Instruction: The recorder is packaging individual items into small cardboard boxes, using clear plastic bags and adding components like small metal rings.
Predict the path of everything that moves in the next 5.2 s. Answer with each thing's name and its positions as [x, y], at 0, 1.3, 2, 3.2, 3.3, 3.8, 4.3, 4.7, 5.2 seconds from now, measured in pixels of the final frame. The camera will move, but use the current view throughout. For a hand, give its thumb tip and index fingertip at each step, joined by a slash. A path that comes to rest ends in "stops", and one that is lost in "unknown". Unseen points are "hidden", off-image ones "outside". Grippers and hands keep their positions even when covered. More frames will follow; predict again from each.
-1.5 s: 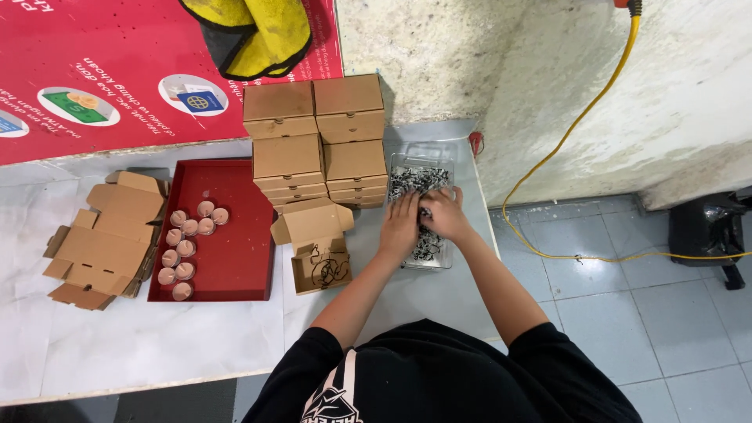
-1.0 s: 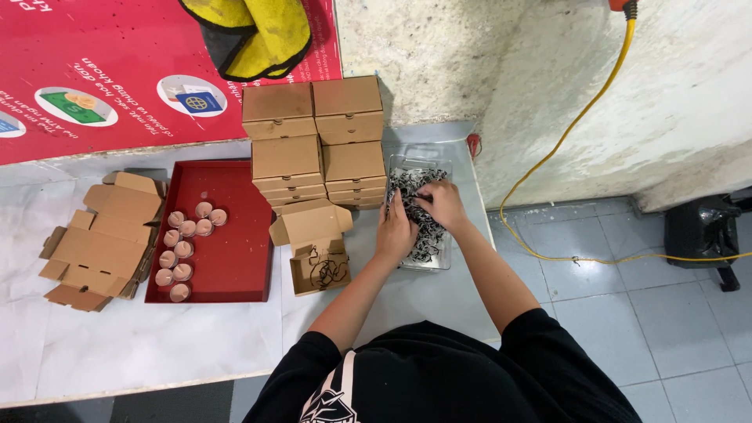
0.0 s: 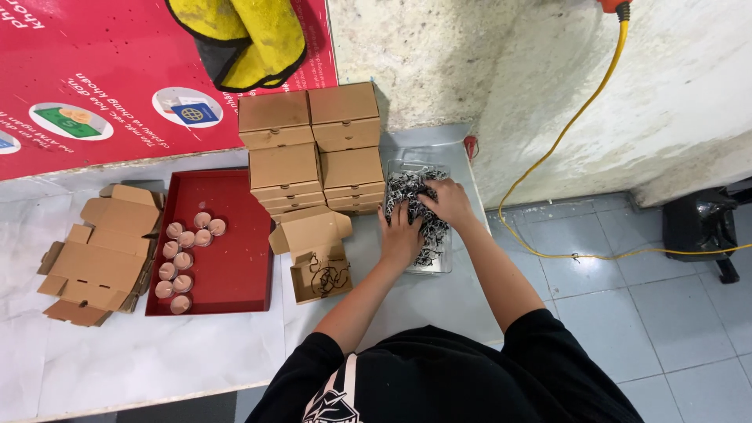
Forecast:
small tuft of black paper shreds: hidden hidden [389, 204] [292, 258] [291, 263] [307, 273] hidden hidden hidden
left hand: [421, 236]/[419, 221] [427, 210]/[413, 178] [389, 207]/[387, 202] [282, 263]/[284, 256] [281, 269]/[281, 261] [297, 271]/[298, 267] [306, 276]/[318, 255] [353, 265]/[357, 253] [408, 224]/[408, 211]
right hand: [421, 194]/[424, 182] [438, 197]/[434, 194] [442, 192]/[444, 190] [415, 227]/[414, 207] [415, 227]/[413, 207] [414, 230]/[411, 211] [432, 214]/[428, 205] [433, 204]/[430, 197] [435, 198]/[438, 191]

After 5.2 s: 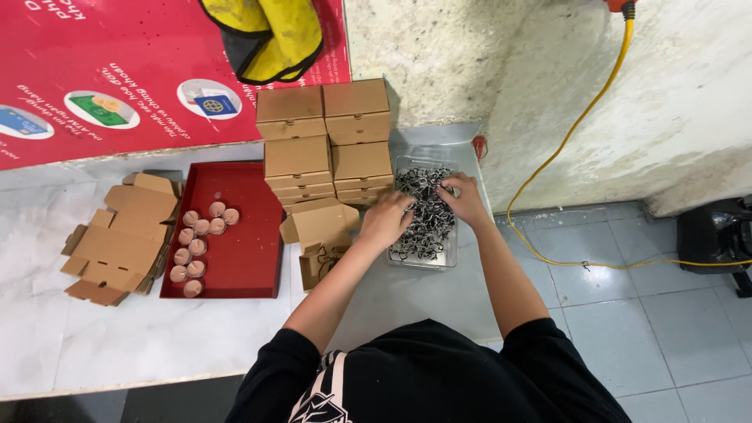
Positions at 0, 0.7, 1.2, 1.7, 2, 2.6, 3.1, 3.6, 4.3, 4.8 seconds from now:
small tuft of black paper shreds: hidden hidden [425, 185] [407, 187] [366, 195] [349, 232] [305, 253] [327, 265] hidden hidden
left hand: [411, 213]/[412, 201] [417, 186]/[417, 168] [418, 183]/[417, 181] [406, 188]/[408, 186] [363, 194]/[369, 191] [334, 226]/[343, 223] [292, 249]/[294, 245] [323, 274]/[322, 259] [392, 244]/[394, 233] [434, 227]/[421, 209]
right hand: [439, 191]/[442, 184] [443, 186]/[436, 188] [443, 187]/[441, 183] [422, 204]/[425, 199] [424, 208]/[423, 201] [352, 253]/[344, 248] [427, 206]/[417, 207] [445, 199]/[441, 183] [433, 194]/[434, 188] [444, 180]/[437, 178]

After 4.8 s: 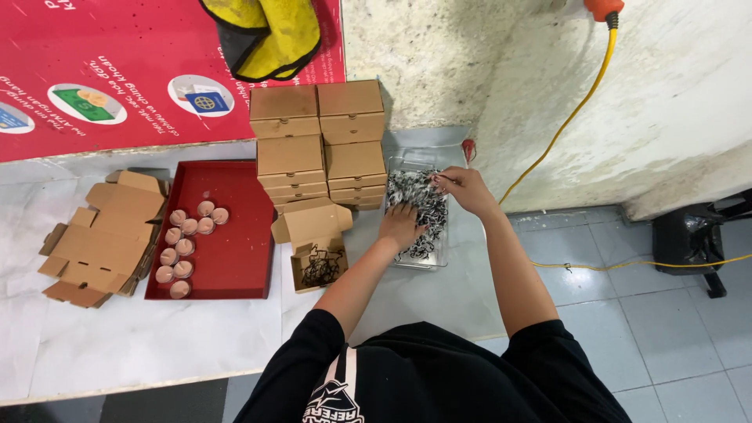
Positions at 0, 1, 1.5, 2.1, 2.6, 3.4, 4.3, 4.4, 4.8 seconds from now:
small tuft of black paper shreds: [435, 180] [403, 191] [359, 227] [315, 261] hidden hidden hidden hidden hidden
left hand: [427, 226]/[414, 208] [394, 197]/[398, 189] [344, 219]/[351, 213] [310, 264]/[313, 257] [345, 255]/[339, 241] [430, 227]/[427, 212] [433, 239]/[425, 222] [432, 242]/[423, 226] [435, 240]/[425, 218]
right hand: [437, 179]/[431, 177] [413, 194]/[409, 188] [411, 219]/[407, 215] [419, 214]/[416, 208] [446, 205]/[439, 201] [438, 215]/[430, 208] [424, 213]/[423, 208] [423, 219]/[424, 211] [423, 204]/[422, 200]

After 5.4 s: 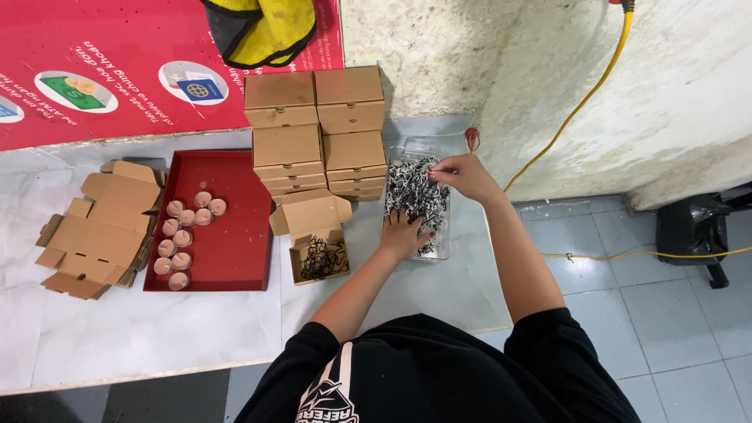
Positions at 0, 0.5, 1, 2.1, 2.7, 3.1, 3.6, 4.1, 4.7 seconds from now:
small tuft of black paper shreds: [428, 174] [425, 169] [442, 152] [310, 255] [322, 268] hidden hidden hidden hidden
left hand: [432, 235]/[422, 218] [424, 196]/[406, 174] [411, 226]/[413, 227] [296, 262]/[297, 253] [343, 286]/[336, 276] [338, 278]/[336, 276] [366, 265]/[357, 249] [403, 246]/[403, 231] [401, 238]/[390, 213]
right hand: [432, 176]/[431, 174] [429, 167]/[429, 164] [449, 144]/[447, 144] [322, 242]/[318, 241] [394, 213]/[389, 206] [410, 211]/[410, 189] [421, 212]/[424, 190] [414, 242]/[415, 230] [421, 224]/[426, 223]

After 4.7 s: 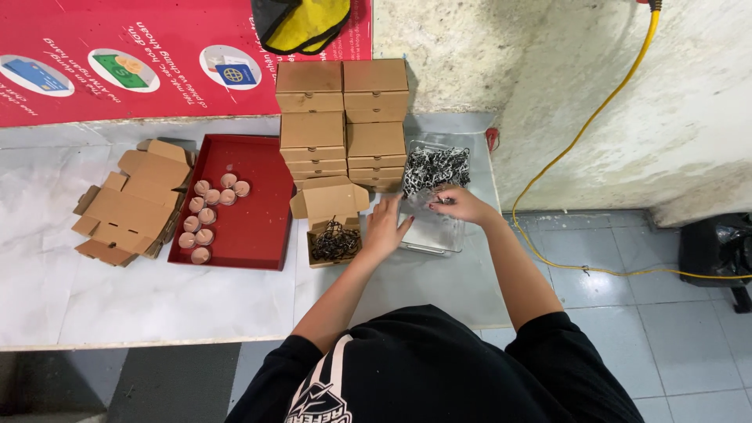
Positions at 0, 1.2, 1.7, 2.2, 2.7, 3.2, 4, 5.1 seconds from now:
pink tealight candle: [203, 237] [203, 237] [203, 237] [203, 237] [208, 235] [196, 201] [255, 207] [324, 249]
small clear plastic bag: [423, 204] [279, 254] [209, 255] [165, 215] [136, 206] [177, 213] [255, 201] [322, 245]
left hand: [411, 219]/[402, 195] [249, 240]/[244, 229] [187, 238]/[183, 230] [150, 218]/[144, 218] [130, 214]/[126, 213] [178, 222]/[177, 216] [237, 201]/[234, 197] [301, 247]/[298, 245]
right hand: [432, 208]/[436, 207] [276, 239]/[271, 232] [205, 232]/[204, 225] [224, 247]/[219, 241] [208, 244]/[202, 227] [201, 210]/[192, 174] [277, 199]/[267, 166] [343, 244]/[351, 245]

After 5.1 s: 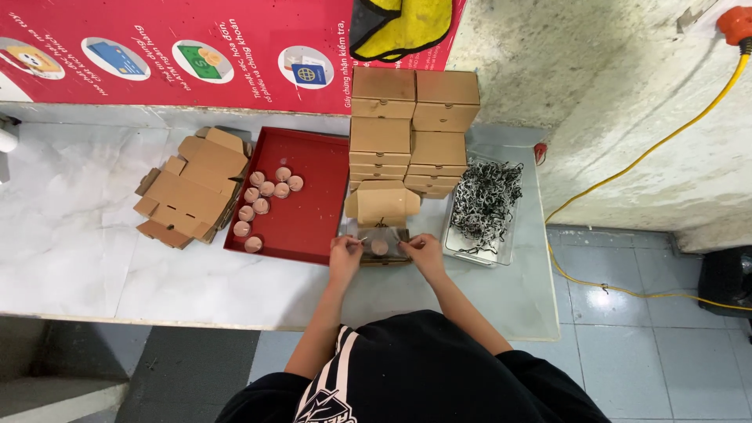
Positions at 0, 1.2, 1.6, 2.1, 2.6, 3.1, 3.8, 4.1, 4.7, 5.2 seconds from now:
small brown cardboard box with hinged lid: [383, 231] [387, 199] [400, 191] [396, 186] [407, 189] [411, 188] [439, 145] stops
pink tealight candle: [380, 247] [382, 210] [393, 207] [388, 196] hidden hidden hidden hidden hidden hidden
small clear plastic bag: [381, 243] [381, 208] [391, 205] [387, 194] hidden hidden hidden hidden hidden hidden
left hand: [361, 243]/[357, 241] [385, 252]/[350, 170] [395, 239]/[361, 172] [390, 220]/[354, 168] [393, 210]/[365, 169] [383, 199]/[373, 175] [364, 160]/[344, 138] [360, 161]/[343, 142] [242, 205]/[241, 198] [210, 216]/[202, 210]
right hand: [401, 244]/[407, 246] [415, 205]/[424, 176] [441, 175]/[434, 174] [448, 187]/[441, 155] [442, 203]/[448, 176] [443, 206]/[440, 187] [451, 155]/[470, 139] [446, 156]/[463, 145] [300, 208]/[289, 197] [230, 232]/[214, 208]

